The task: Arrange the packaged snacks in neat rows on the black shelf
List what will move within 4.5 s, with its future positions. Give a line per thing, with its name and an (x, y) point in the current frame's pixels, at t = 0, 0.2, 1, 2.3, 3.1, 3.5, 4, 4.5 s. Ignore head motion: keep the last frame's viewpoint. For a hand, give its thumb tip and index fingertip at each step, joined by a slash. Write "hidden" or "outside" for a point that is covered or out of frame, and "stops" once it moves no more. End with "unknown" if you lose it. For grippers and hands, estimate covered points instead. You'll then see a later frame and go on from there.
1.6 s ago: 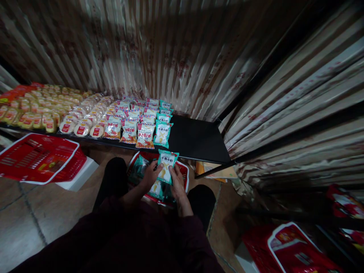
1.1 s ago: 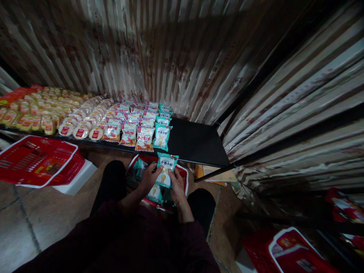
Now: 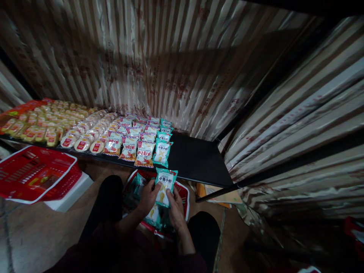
teal and white snack packet: (164, 187) (165, 186) (170, 186) (162, 183) (174, 180) (176, 177) (175, 174) (174, 173)
left hand: (160, 183)/(161, 186) (160, 183)/(161, 184) (161, 186)/(161, 178) (162, 193)/(162, 186) (165, 188)/(170, 180) (170, 189)/(172, 178) (169, 188)/(171, 177) (168, 187)/(169, 176)
right hand: (168, 190)/(168, 182) (168, 190)/(168, 182) (173, 188)/(173, 181) (166, 191)/(168, 182) (175, 190)/(179, 181) (176, 183)/(180, 177) (174, 180)/(177, 174) (173, 178)/(175, 172)

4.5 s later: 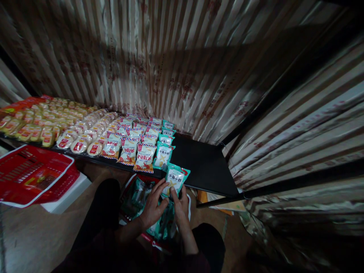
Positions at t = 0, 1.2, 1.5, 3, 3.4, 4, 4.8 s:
teal and white snack packet: (175, 181) (187, 165) (188, 156) (182, 134) stops
left hand: (168, 197)/(170, 184) (179, 179)/(181, 168) (183, 168)/(183, 158) (185, 138)/(184, 136) (188, 141)/(186, 133) (171, 176)/(179, 163) (151, 170)/(153, 158)

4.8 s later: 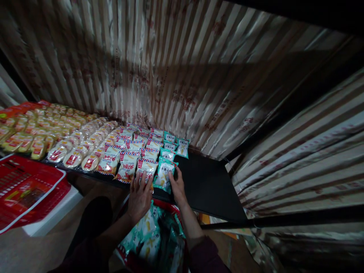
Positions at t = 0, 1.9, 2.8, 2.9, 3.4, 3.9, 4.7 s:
teal and white snack packet: hidden hidden hidden hidden (167, 240) (170, 251) (167, 241)
right hand: (170, 173)/(175, 166) (183, 155)/(174, 154) (192, 199)/(183, 193) (183, 217)/(176, 214) (170, 242)/(171, 231) (178, 245)/(178, 236) (173, 233)/(172, 225)

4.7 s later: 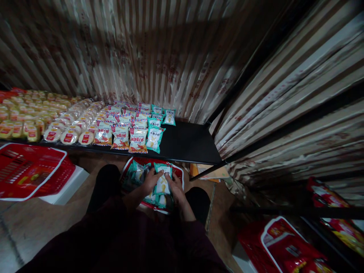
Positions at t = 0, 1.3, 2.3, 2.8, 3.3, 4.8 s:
teal and white snack packet: (163, 179) (162, 174) (157, 175) (157, 176) (161, 176) (171, 167)
left hand: (165, 170)/(162, 170) (157, 175)/(156, 170) (160, 175)/(163, 173) (159, 173)/(163, 174) (156, 174)/(158, 171) (165, 177)/(164, 171)
right hand: (166, 173)/(166, 171) (167, 177)/(168, 171) (167, 178)/(165, 172) (165, 179)/(163, 175) (159, 184)/(165, 173) (173, 174)/(173, 168)

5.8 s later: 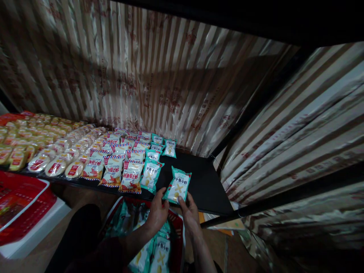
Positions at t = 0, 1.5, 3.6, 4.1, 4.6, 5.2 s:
teal and white snack packet: (178, 187) (171, 157) (171, 153) (172, 154) (171, 153) (169, 156)
left hand: (166, 201)/(166, 189) (172, 163)/(168, 158) unknown

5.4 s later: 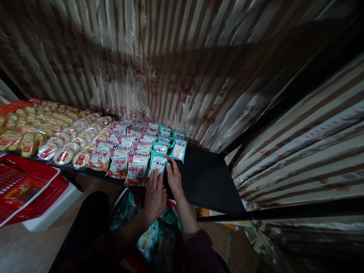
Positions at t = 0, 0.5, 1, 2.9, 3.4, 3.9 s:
left hand: (162, 189)/(162, 174) (159, 186)/(160, 172) (158, 187)/(159, 171) (153, 228)/(151, 219) (154, 225)/(154, 221) unknown
right hand: (168, 164)/(170, 158) (166, 165)/(168, 160) (164, 165)/(165, 160) (166, 226)/(168, 218) (166, 221)/(166, 213) (165, 220)/(164, 215)

